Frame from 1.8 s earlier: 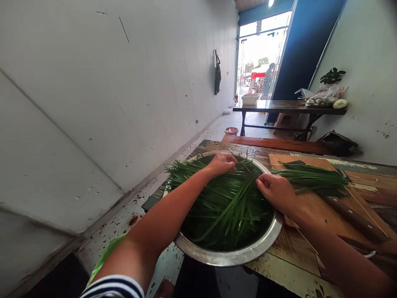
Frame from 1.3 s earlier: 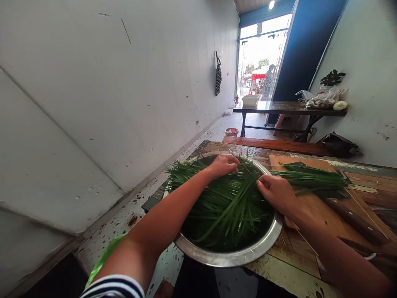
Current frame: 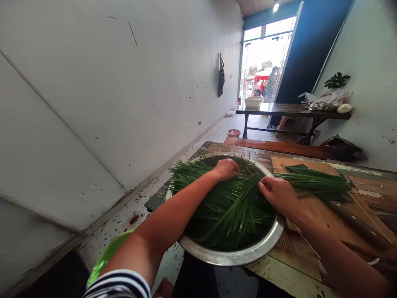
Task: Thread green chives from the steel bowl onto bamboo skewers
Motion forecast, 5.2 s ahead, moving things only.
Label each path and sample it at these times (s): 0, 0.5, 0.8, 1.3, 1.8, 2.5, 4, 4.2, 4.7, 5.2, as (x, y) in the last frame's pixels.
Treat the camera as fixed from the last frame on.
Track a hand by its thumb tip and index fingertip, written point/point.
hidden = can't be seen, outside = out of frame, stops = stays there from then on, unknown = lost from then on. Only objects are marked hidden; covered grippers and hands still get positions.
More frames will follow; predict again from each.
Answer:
left hand: (238, 174)/(239, 174) (241, 167)/(241, 167) (241, 168)/(243, 167) (239, 171)/(240, 172) (240, 173)/(241, 173) (238, 166)/(239, 163) (241, 167)/(244, 167) (242, 168)/(245, 167) (242, 174)/(241, 174) (239, 169)/(242, 171)

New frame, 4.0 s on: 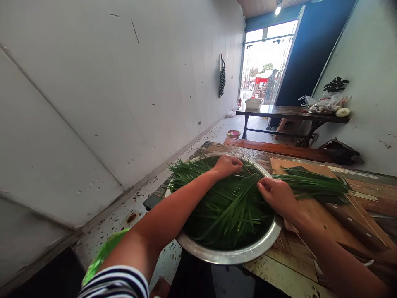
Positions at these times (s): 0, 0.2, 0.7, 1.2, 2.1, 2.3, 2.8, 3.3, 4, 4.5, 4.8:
left hand: (241, 167)/(244, 167) (242, 168)/(245, 167) (242, 175)/(241, 174) (238, 169)/(241, 171) (241, 167)/(243, 167) (242, 165)/(243, 165) (241, 165)/(242, 165) (242, 167)/(244, 166) (234, 170)/(235, 168) (236, 168)/(237, 168) (238, 168)/(240, 166)

